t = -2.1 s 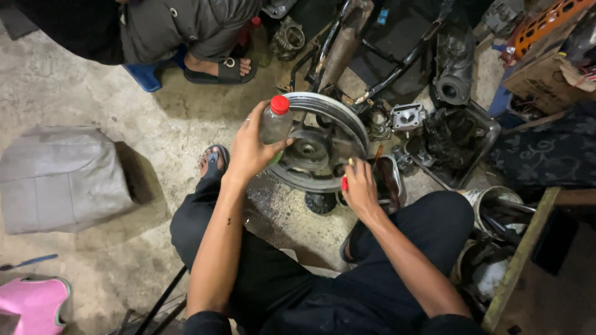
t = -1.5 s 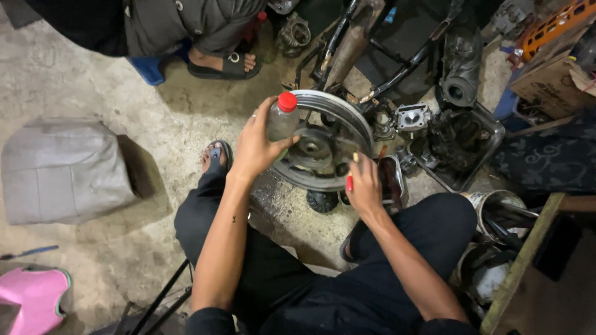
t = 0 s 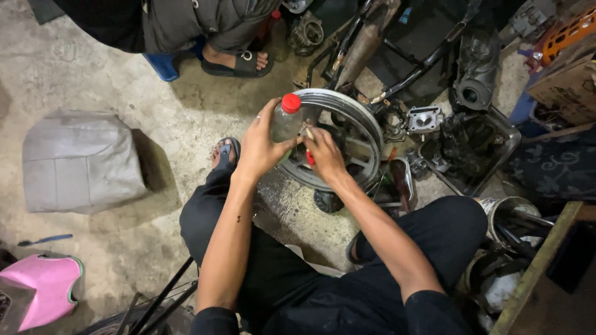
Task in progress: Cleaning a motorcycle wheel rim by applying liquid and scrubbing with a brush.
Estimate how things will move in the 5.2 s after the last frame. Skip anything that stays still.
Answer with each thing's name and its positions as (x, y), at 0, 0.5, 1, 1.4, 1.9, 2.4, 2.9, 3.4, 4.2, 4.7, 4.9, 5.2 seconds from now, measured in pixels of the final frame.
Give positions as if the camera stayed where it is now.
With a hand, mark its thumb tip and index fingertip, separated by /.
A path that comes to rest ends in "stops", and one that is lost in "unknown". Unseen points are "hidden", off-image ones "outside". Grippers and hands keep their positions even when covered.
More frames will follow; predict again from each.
small brush with red-tipped handle: (309, 142) (349, 153) (362, 154) (353, 144) (351, 144) (351, 148) (354, 147) (360, 154) (359, 159) (360, 159) (360, 162) (358, 165)
left hand: (301, 142)/(279, 99) (299, 142)/(278, 100) (300, 143)/(280, 101) (304, 142)/(285, 100) (305, 142)/(285, 101) (306, 144)/(286, 100) (305, 145)/(286, 102) (307, 143)/(287, 100) (306, 146)/(288, 103) stops
right hand: (307, 138)/(308, 127) (342, 151)/(340, 147) (351, 152)/(348, 153) (351, 144)/(349, 139) (350, 144)/(347, 140) (349, 150)/(346, 144) (346, 145)/(344, 141) (354, 151)/(351, 148) (353, 157)/(352, 151) stops

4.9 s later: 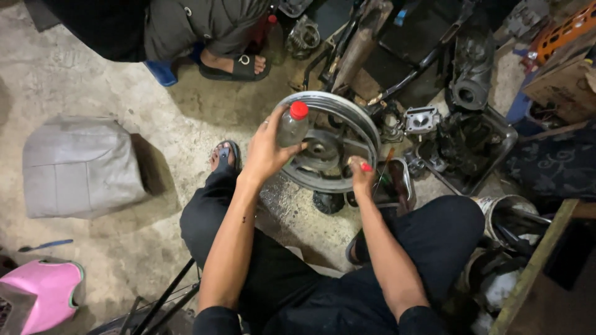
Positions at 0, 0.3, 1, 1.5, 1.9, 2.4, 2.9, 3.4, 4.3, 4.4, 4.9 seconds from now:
small brush with red-tipped handle: (359, 165) (357, 167) (357, 165) (357, 161) (345, 151) (332, 134) (328, 134) (326, 133) (339, 170) (337, 172) (322, 172)
right hand: (354, 163)/(353, 158) (352, 162)/(352, 157) (352, 161)/(354, 157) (350, 159)/(349, 153) (337, 148)/(336, 143) (327, 135)/(325, 129) (323, 133)/(322, 135) (319, 130)/(324, 134) (334, 169)/(332, 165) (332, 174)/(332, 168) (320, 171)/(319, 166)

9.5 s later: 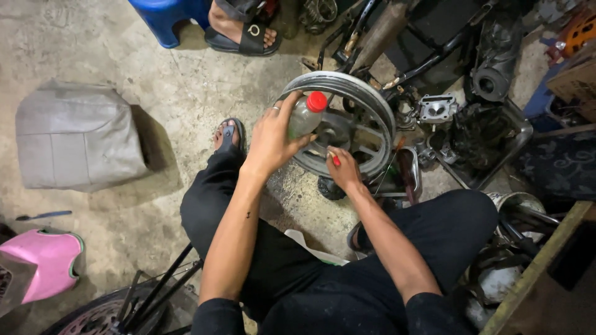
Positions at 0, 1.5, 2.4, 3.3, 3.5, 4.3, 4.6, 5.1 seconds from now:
small brush with red-tipped handle: (332, 155) (327, 148) (338, 145) (340, 149) (335, 146) (340, 148) (332, 142) (335, 142)
right hand: (327, 157)/(328, 149) (322, 151)/(323, 138) (333, 148)/(336, 137) (336, 151)/(338, 144) (331, 146)/(333, 136) (336, 149)/(338, 141) (328, 144)/(330, 135) (332, 141)/(333, 134)

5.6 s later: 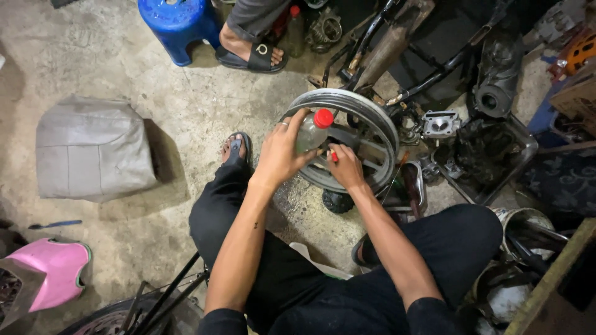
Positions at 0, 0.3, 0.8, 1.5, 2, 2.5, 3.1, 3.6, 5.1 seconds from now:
small brush with red-tipped handle: (332, 154) (341, 154) (347, 157) (345, 156) (338, 152) (334, 157) (334, 156) (338, 155) (333, 153)
right hand: (328, 155)/(329, 148) (338, 155)/(339, 150) (341, 155)/(344, 152) (340, 157)/(341, 153) (333, 153)/(335, 146) (330, 160)/(332, 150) (330, 157)/(332, 149) (333, 156)/(335, 149) (327, 153)/(328, 144)

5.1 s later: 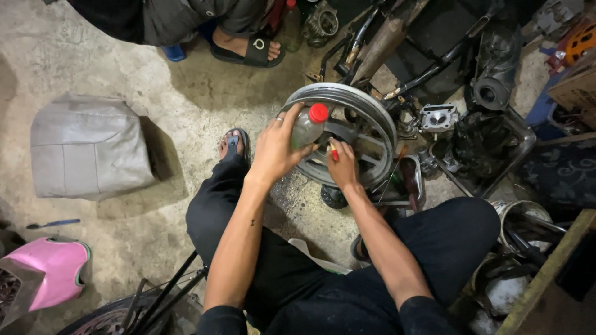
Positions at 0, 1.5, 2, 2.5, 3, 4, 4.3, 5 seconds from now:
small brush with red-tipped handle: (332, 149) (345, 154) (335, 151) (345, 159) (349, 160) (319, 153) (334, 168) (320, 155)
right hand: (327, 149)/(328, 140) (339, 155)/(342, 147) (330, 150)/(331, 142) (339, 159)/(341, 150) (344, 160)/(345, 150) (316, 158)/(317, 144) (331, 170)/(334, 161) (321, 163)/(321, 150)

